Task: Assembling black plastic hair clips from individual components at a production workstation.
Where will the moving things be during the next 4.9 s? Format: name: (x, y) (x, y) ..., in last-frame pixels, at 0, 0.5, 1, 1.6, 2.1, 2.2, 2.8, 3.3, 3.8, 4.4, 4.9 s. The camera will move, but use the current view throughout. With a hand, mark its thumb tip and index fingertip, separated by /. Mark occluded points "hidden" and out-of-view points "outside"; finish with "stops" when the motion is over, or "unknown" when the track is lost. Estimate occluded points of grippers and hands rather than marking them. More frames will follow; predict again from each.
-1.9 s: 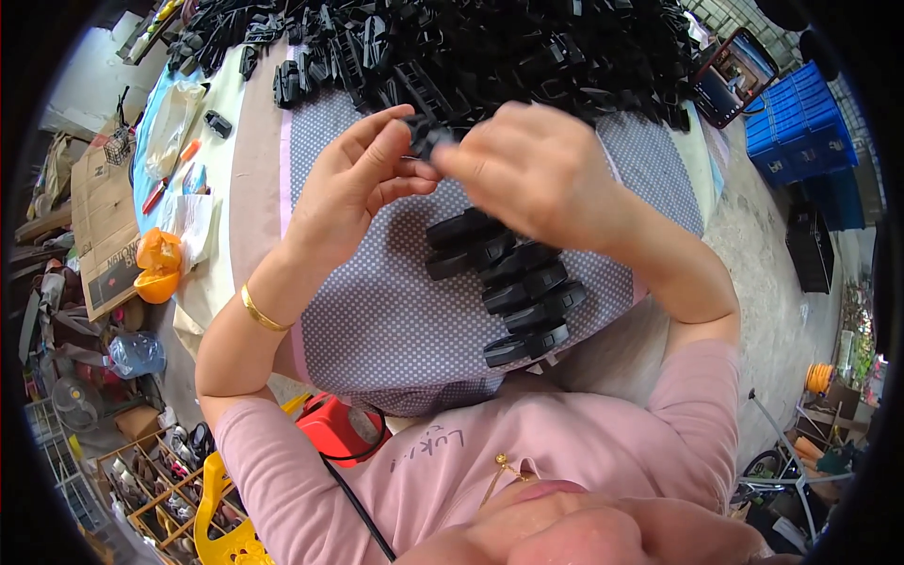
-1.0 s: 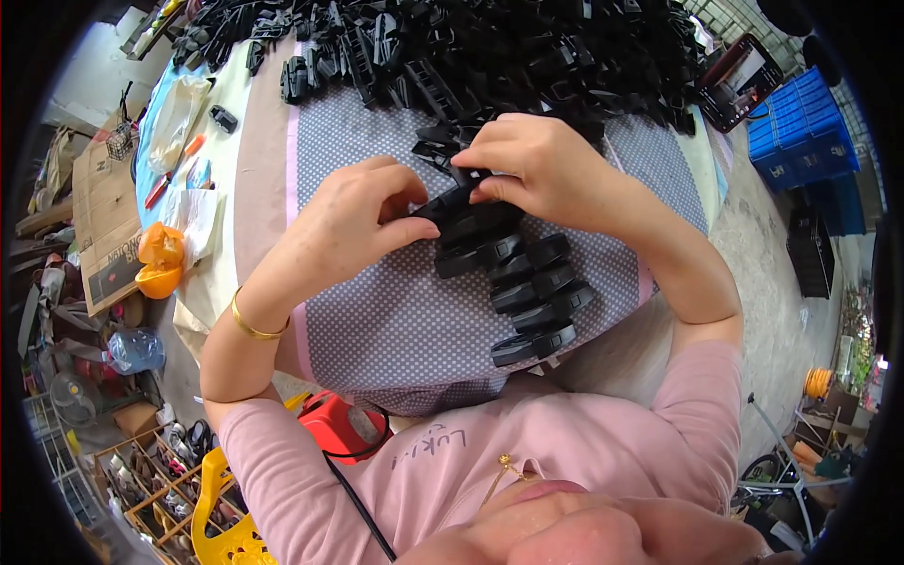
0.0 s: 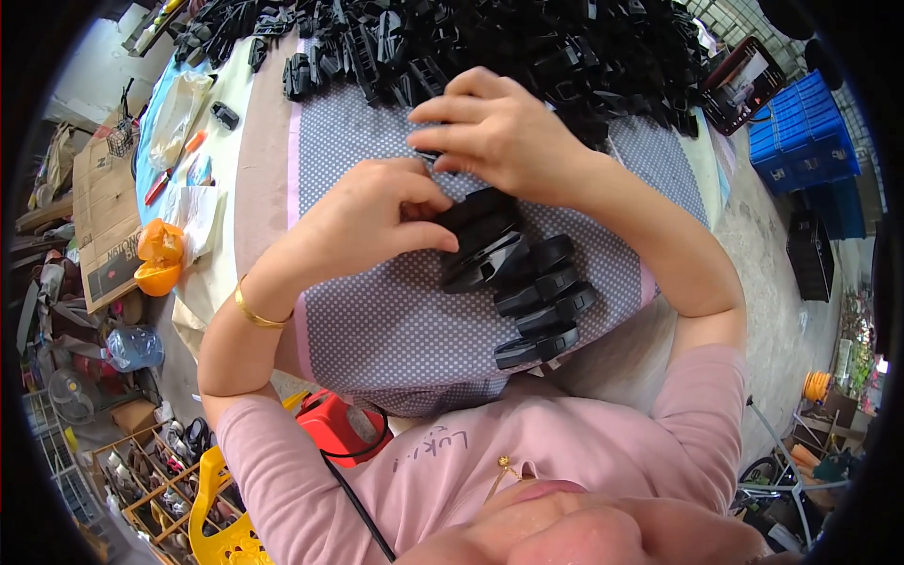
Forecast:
black hair clip: hidden hidden (435, 184) (447, 175) (468, 201) (459, 206) stops
black hair clip: hidden hidden hidden hidden hidden hidden (426, 171) (423, 163) (449, 166) (483, 232) (483, 232)
left hand: (443, 240)/(433, 217) (410, 130)/(453, 91) (417, 194)/(427, 167) (420, 195)/(412, 175) (439, 230)/(431, 203) (434, 205)/(435, 180) (416, 192)/(429, 146) (434, 184)/(429, 157) (418, 185)/(413, 166) (401, 96)/(393, 56) (405, 167)/(410, 134)
right hand: (437, 169)/(418, 141) (509, 168)/(502, 155) (484, 155)/(452, 89) (490, 175)/(472, 151) (499, 181)/(483, 136) (512, 188)/(496, 143) (494, 170)/(476, 142) (492, 158)/(487, 131) (496, 162)/(487, 141) (470, 143)/(464, 105) (466, 151)/(453, 126)

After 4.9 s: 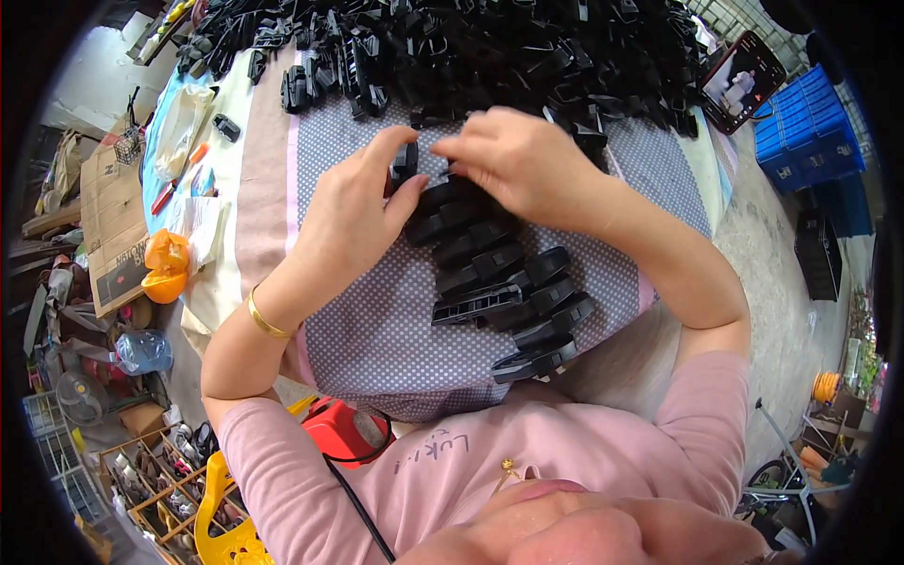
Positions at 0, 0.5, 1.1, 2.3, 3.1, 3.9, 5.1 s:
black hair clip: (403, 167) (417, 173) (437, 172) (462, 217) stops
black hair clip: hidden hidden hidden (417, 157) (401, 170) (441, 181) (450, 206)
left hand: (400, 177)/(404, 144) (409, 182)/(409, 151) (417, 189)/(413, 167) (410, 173)/(404, 146) (385, 166)/(390, 143) (412, 201)/(407, 178) (420, 177)/(417, 150)
right hand: (459, 160)/(445, 135) (458, 173)/(444, 154) (481, 168)/(477, 147) (480, 138)/(476, 116) (453, 174)/(445, 155) (476, 180)/(468, 160) (462, 155)/(432, 126)

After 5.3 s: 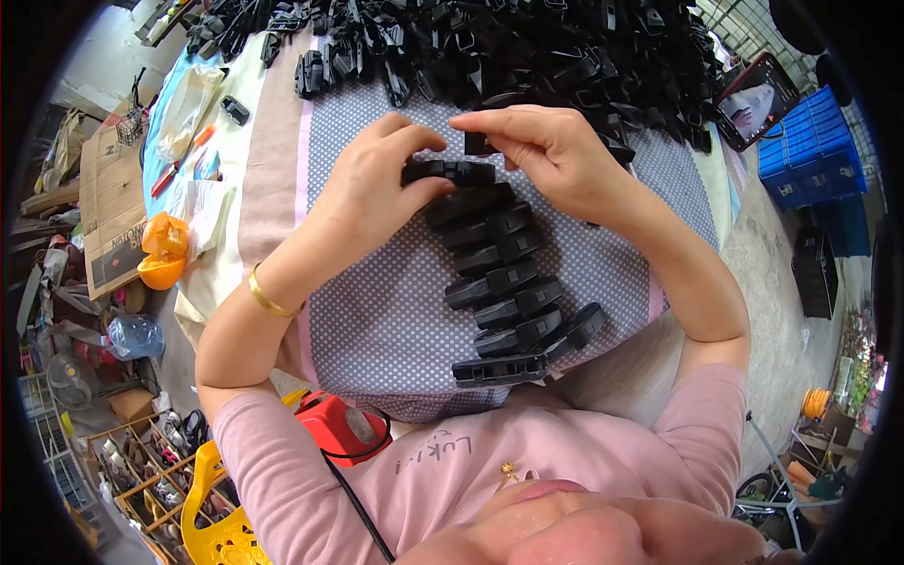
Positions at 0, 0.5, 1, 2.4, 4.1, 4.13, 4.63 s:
black hair clip: (448, 172) (454, 172) (460, 174) (469, 215) stops
black hair clip: hidden hidden hidden (425, 158) (465, 175) (464, 175) (465, 199)
left hand: (436, 183)/(432, 154) (431, 188)/(425, 166) (442, 188)/(441, 165) (403, 151)/(422, 125) (443, 183)/(439, 163) (444, 184)/(441, 164) (342, 79)/(305, 39)
right hand: (486, 151)/(454, 124) (486, 167)/(478, 143) (486, 174)/(478, 152) (492, 175)/(467, 157) (488, 180)/(476, 156) (487, 181)/(474, 158) (517, 175)/(517, 138)

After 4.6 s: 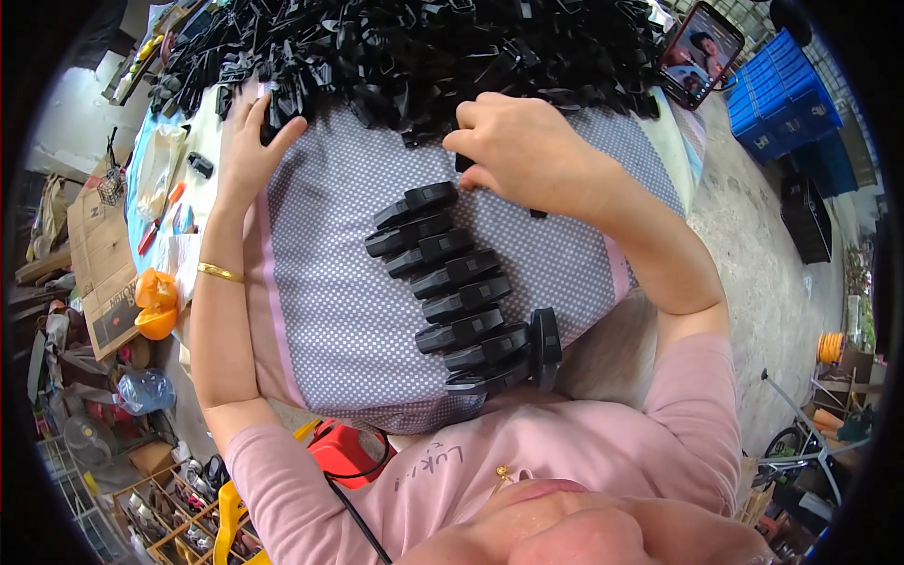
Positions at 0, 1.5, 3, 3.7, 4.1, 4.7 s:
black hair clip: hidden (369, 184) (383, 185) (417, 198) stops
black hair clip: hidden hidden hidden (316, 153) (310, 150) (412, 177)
left hand: (295, 118)/(256, 86) (349, 155)/(374, 168) (369, 203)/(361, 183) (346, 155)/(316, 140) (311, 163)/(297, 156) (391, 202)/(391, 184)
right hand: (465, 180)/(458, 145) (450, 177)/(439, 156) (428, 180)/(411, 158) (434, 147)/(422, 125) (420, 142)/(409, 122) (452, 169)/(442, 147)

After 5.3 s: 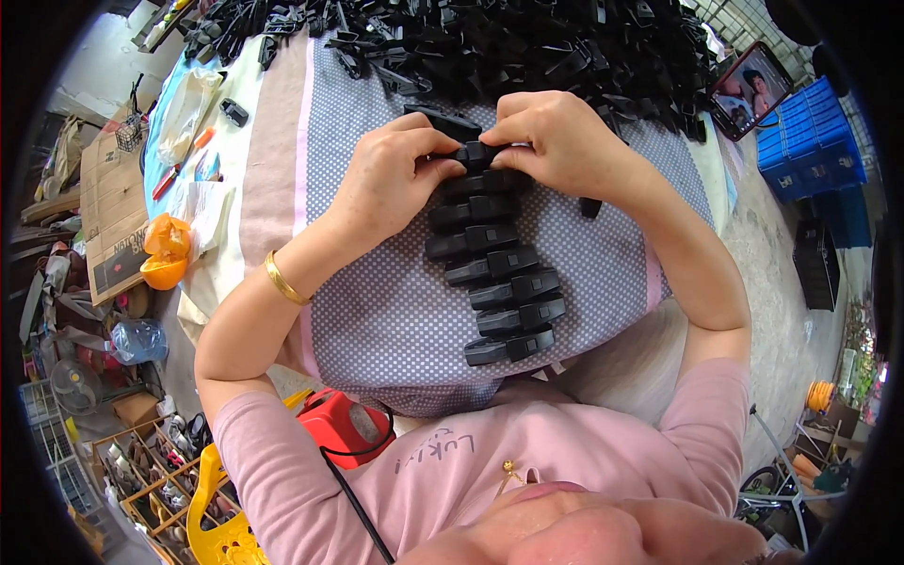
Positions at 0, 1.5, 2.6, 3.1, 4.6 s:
black hair clip: (473, 155) (522, 231) stops
black hair clip: (444, 121) (465, 137) (508, 201) stops
black hair clip: hidden hidden (419, 105) (422, 121) (463, 159)
left hand: (452, 166)/(449, 149) (435, 156)/(428, 136) (408, 115)/(409, 99) (418, 122)/(415, 99) (433, 174)/(429, 152)
right hand: (499, 157)/(487, 134) (510, 137)/(501, 113) (535, 131)/(522, 103) (522, 105)/(522, 94) (502, 159)/(494, 139)

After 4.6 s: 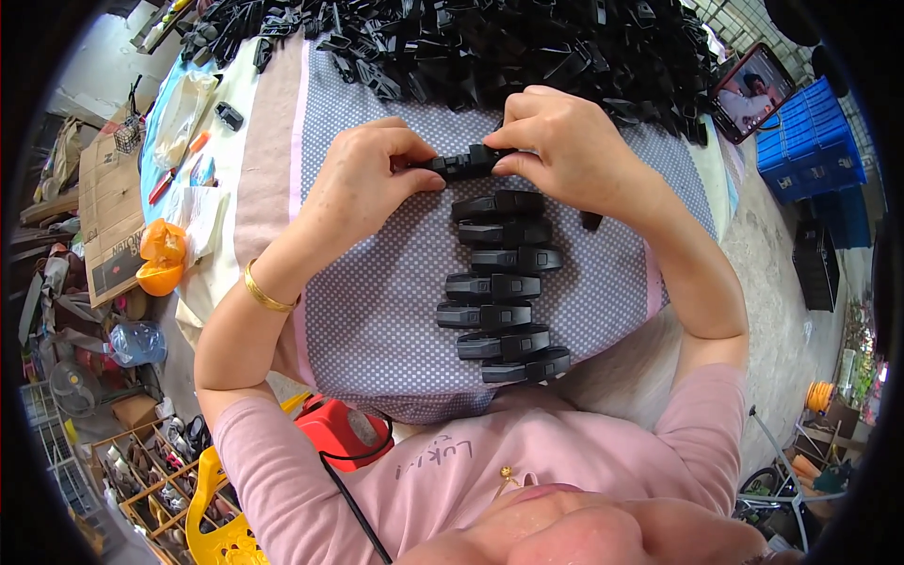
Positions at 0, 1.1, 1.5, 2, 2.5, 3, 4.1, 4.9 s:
black hair clip: (460, 164) (469, 198) stops
black hair clip: hidden (440, 151) (434, 160) (456, 159) (467, 163) (476, 164) (511, 237) (511, 237)
left hand: (430, 179)/(426, 157) (433, 143)/(439, 134) (421, 181)/(420, 151) (431, 175)/(426, 154) (444, 177)/(439, 157) (440, 178)/(437, 158) (338, 80)/(346, 44) (354, 68)/(351, 34)
right hand: (500, 164)/(492, 143) (483, 143)/(460, 111) (464, 161)/(451, 136) (499, 161)/(492, 139) (502, 167)/(496, 144) (520, 163)/(517, 141) (495, 116)/(491, 98) (497, 188)/(491, 172)

